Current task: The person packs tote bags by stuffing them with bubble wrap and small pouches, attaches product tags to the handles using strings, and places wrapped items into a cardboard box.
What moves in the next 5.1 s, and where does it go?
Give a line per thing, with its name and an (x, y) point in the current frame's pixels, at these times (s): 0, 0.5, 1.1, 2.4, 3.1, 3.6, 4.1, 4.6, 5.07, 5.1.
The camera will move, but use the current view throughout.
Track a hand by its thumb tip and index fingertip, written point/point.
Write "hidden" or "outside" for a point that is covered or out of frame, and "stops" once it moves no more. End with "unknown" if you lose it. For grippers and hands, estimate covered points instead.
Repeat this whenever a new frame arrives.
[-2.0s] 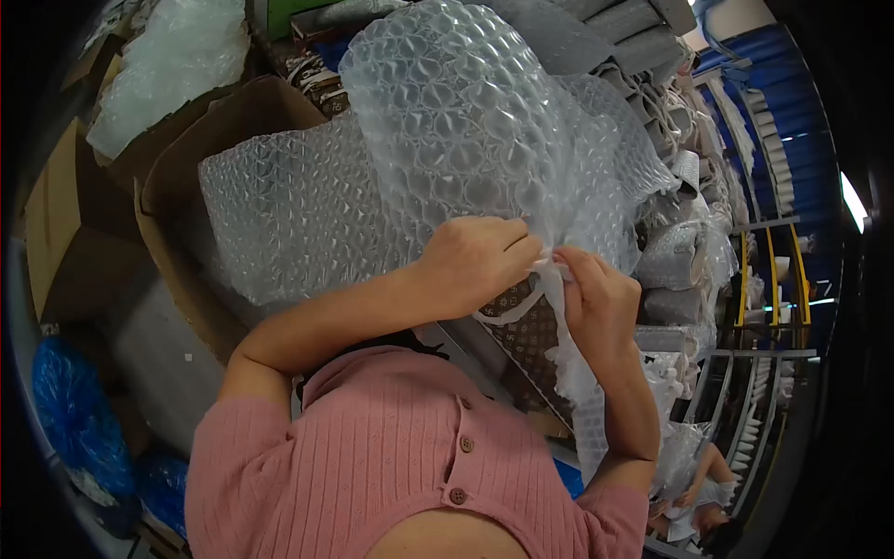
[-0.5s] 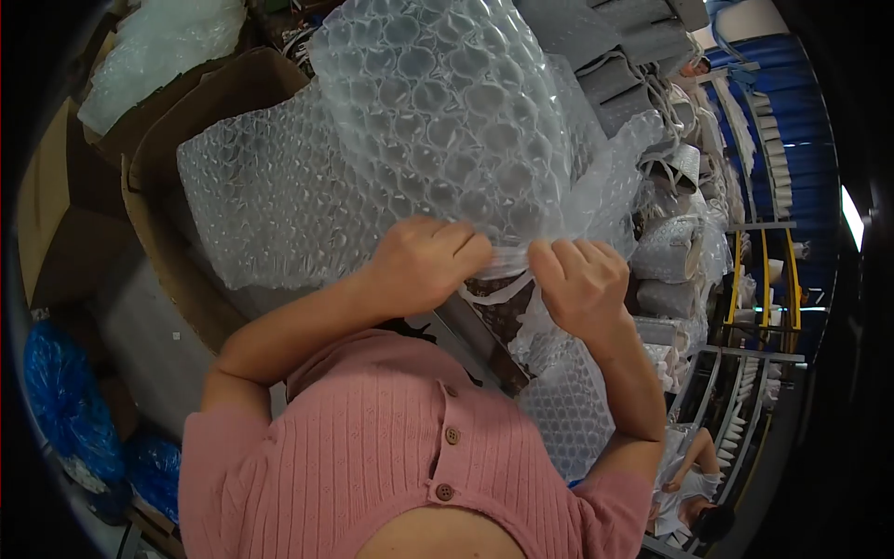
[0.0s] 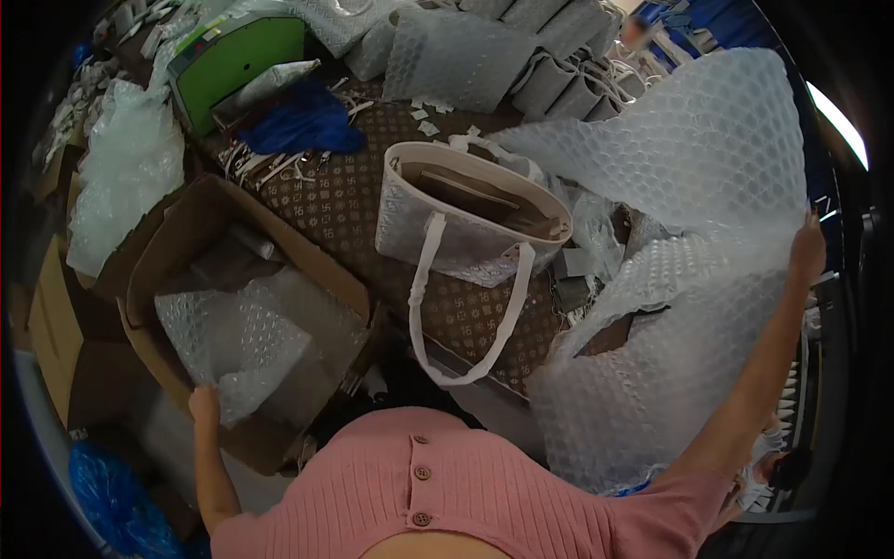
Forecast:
silver tote bag with wrapped handles: (468, 224) (468, 224) (468, 224) (468, 224) (468, 224) (460, 223) (479, 273) (499, 221) stops
large bubble wrap sheet: (684, 224) (594, 87) (530, 177) (577, 204) (590, 128) (533, 162) (476, 221) (467, 242) (472, 256) (472, 256)
small bubble wrap piece: (230, 342) (280, 286) stops
left hand: (212, 390)/(210, 394) (334, 273)/(317, 251) (479, 92)/(483, 83) (560, 163)/(544, 160) (597, 97)/(603, 78) (454, 222)/(460, 216) (413, 172)/(410, 164) (444, 198)/(475, 167) (430, 136)/(430, 114) (421, 112)/(416, 90)
right hand: (806, 218)/(810, 220) (487, 44)/(480, 40) (484, 189)/(493, 155) (647, 262)/(655, 281) (665, 171)/(689, 137) (606, 163)/(609, 147) (602, 223)/(594, 194) (552, 245)/(544, 221) (537, 259)/(526, 224) (540, 256)/(529, 220)

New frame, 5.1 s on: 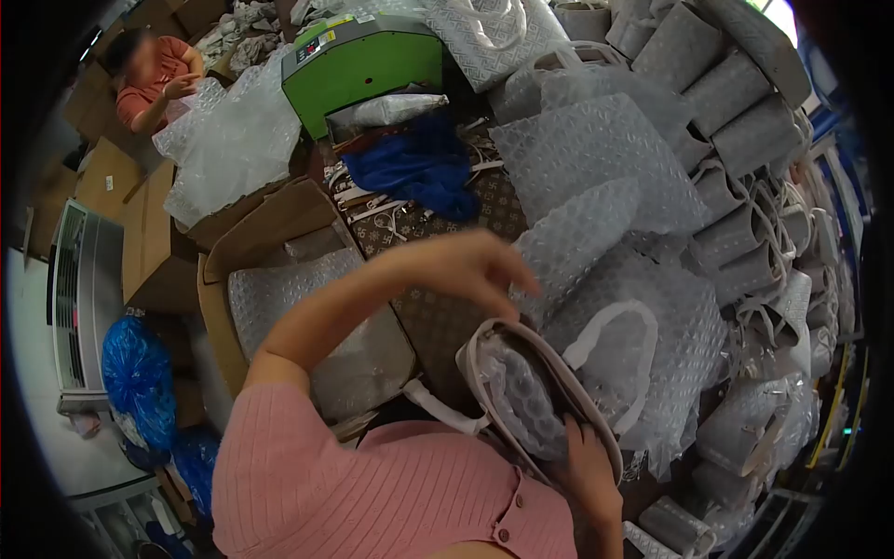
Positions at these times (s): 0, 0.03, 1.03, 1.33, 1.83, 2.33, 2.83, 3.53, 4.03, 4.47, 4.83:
silver tote bag with wrapped handles: (538, 405) (538, 403) (565, 452) (539, 431) (558, 432) (550, 415) (550, 425) (549, 415) (545, 415) (546, 408) (550, 409)
large bubble wrap sheet: (520, 398) (520, 398) (520, 398) (535, 428) (570, 402) stops
silver patterned pouch: (387, 110) (387, 110) (640, 318) (665, 377) (527, 393) (558, 445) stops
left hand: (501, 294)/(520, 253) (504, 255)/(516, 210) (562, 351)/(567, 290) (502, 406)/(521, 404) (473, 409)/(491, 404) (480, 403)/(501, 398) (489, 413)/(503, 399) (483, 407)/(492, 407) (484, 410)/(491, 405) (482, 415)/(487, 401) (489, 420)/(492, 406)
right hand: (557, 460)/(572, 421) (557, 464)/(574, 422) (687, 441)/(715, 397) (646, 473)/(678, 441) (555, 449)/(571, 434) (488, 448)/(495, 432) (602, 442)/(603, 435) (538, 396)/(533, 388) (525, 400)/(529, 400) (698, 351)/(692, 344) (562, 461)/(562, 452)

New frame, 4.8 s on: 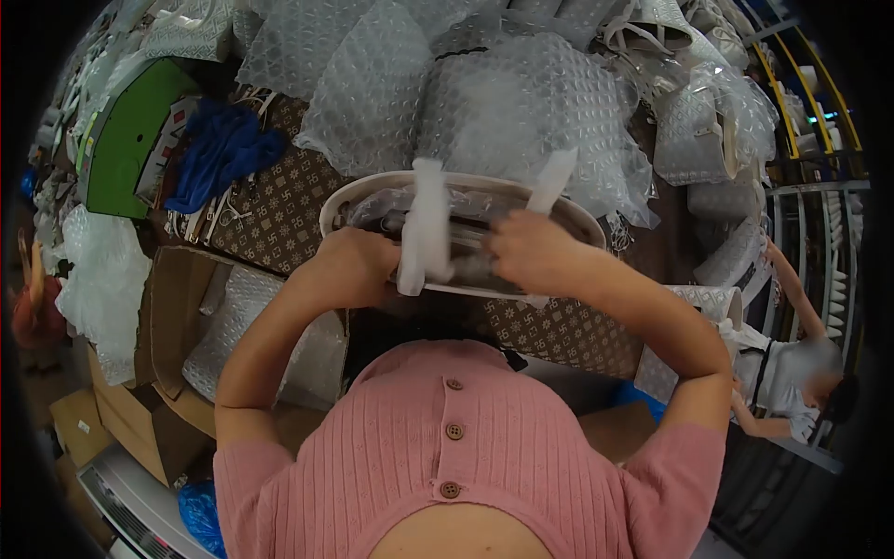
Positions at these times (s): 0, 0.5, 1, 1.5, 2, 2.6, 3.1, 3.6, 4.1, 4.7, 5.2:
silver tote bag with wrapped handles: (464, 235) (476, 254) (394, 224) (382, 223) stops
black product tag: hidden hidden (551, 278) (538, 272) (511, 288) (552, 309) (572, 326) (592, 333) (574, 339) (521, 334) (512, 340)
white tag string: hidden hidden hidden (568, 285) (562, 295) (627, 287) (586, 317) (582, 332) (561, 341) (511, 328) (479, 333)
left hand: (396, 290)/(388, 275) (412, 307)/(409, 304) (360, 313)/(358, 296) (545, 275)/(529, 257) (525, 274)/(515, 265) (555, 294)/(549, 280) (570, 321)/(566, 310) (575, 344)/(578, 332) (551, 344)/(554, 340) (502, 329)/(502, 323) (487, 321)/(491, 317)
right hand: (513, 273)/(506, 265) (413, 297)/(405, 275) (571, 268)/(574, 262) (566, 326)/(570, 322) (566, 293)/(567, 290) (631, 288)/(626, 287) (587, 319)/(590, 319) (581, 338)/(586, 337) (563, 344)/(565, 343) (514, 331)/(515, 330) (504, 320)/(505, 308)

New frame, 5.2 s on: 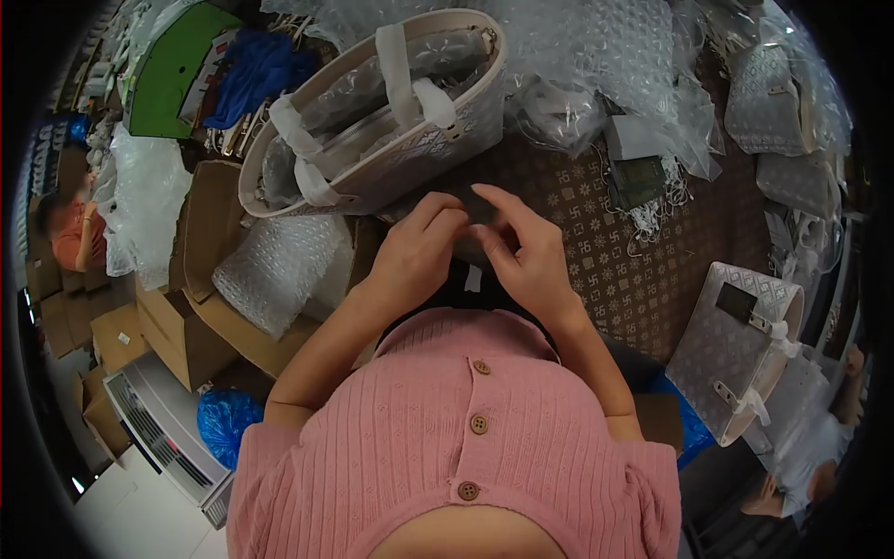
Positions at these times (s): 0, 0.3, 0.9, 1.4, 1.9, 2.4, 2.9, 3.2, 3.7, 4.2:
silver tote bag with wrapped handles: (377, 119) (377, 119) (377, 119) (377, 119) (377, 119) (377, 119) (377, 119) (377, 119) (389, 117) (591, 221)
black product tag: (468, 245) (419, 256) (446, 165) (467, 176) (443, 209) (425, 188) stops
white tag string: (438, 235) (408, 233) (332, 176) (328, 183) (347, 208) (343, 230) (335, 230) (340, 225) hidden hidden
left hand: (460, 227)/(462, 220) (394, 232)/(389, 225) (314, 192)/(321, 175) (310, 200)/(308, 191) (332, 250)/(333, 247) (346, 254)/(353, 250) (334, 251)/(348, 245) (341, 253)/(351, 247) (321, 251)/(330, 255) (375, 279)/(373, 285)
right hand: (479, 228)/(483, 212) (421, 239)/(421, 231) (344, 179)/(351, 170) (340, 180)/(342, 169) (392, 224)/(402, 227) (369, 256)/(366, 254) (355, 263)/(360, 260) (354, 260)/(361, 258) (382, 169)/(376, 153) (632, 349)/(640, 353)

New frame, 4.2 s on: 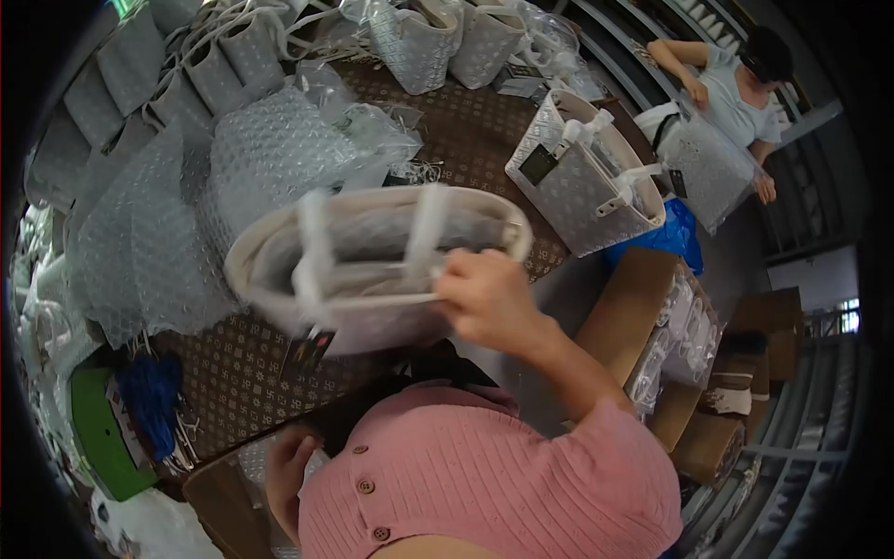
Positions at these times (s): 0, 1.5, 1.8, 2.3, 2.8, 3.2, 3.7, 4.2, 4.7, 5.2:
small bubble wrap piece: hidden (318, 492) (353, 481) (313, 484) stops
silver patterned pouch: hidden (247, 496) (247, 496) (268, 472) (225, 501) (147, 316) stops
silver patterned pouch: hidden hidden hidden hidden hidden (268, 460) (276, 460) (174, 390) (138, 320) (138, 320)
silver patterned pouch: hidden (239, 456) (239, 456) (239, 456) (239, 456) (239, 456) (239, 456) (252, 444) (263, 434) (245, 505)
left hand: (313, 440)/(318, 445) (292, 480)/(278, 492) (380, 465)/(373, 461) (277, 479)/(274, 489) (230, 514)/(225, 514) (238, 479)/(240, 481) (263, 459)/(271, 470) (187, 499)/(185, 501) (269, 425)/(271, 431) (252, 510)/(254, 511)
right hand: (446, 305)/(452, 301) (255, 446)/(228, 441) (250, 444)/(227, 438) (250, 441)/(229, 435) (247, 445)/(225, 442) (249, 443)/(228, 437) stops

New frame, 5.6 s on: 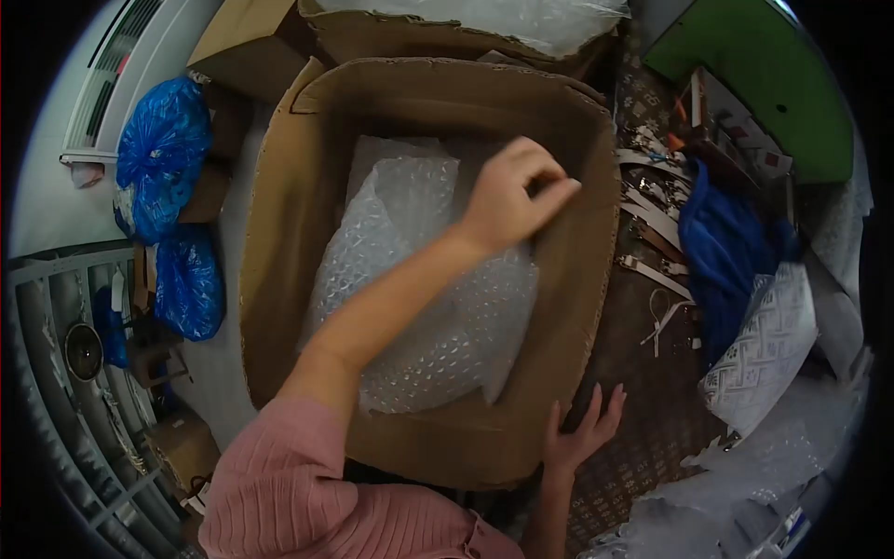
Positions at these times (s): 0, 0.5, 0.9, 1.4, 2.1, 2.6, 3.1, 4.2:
small bubble wrap piece: (419, 293) (442, 298) (436, 312) (463, 320) stops
folded bubble wrap sheet: hidden hidden hidden outside outside (712, 523) (660, 539) (660, 539)
left hand: (571, 216)/(565, 168) (458, 321)/(463, 285) (444, 349)/(438, 334) (393, 270)/(395, 236) outside (660, 545)/(685, 539) outside outside
right hand: (561, 405)/(600, 386) (555, 397)/(593, 380) (560, 400)/(600, 383) (558, 411)/(604, 392) outside outside outside outside

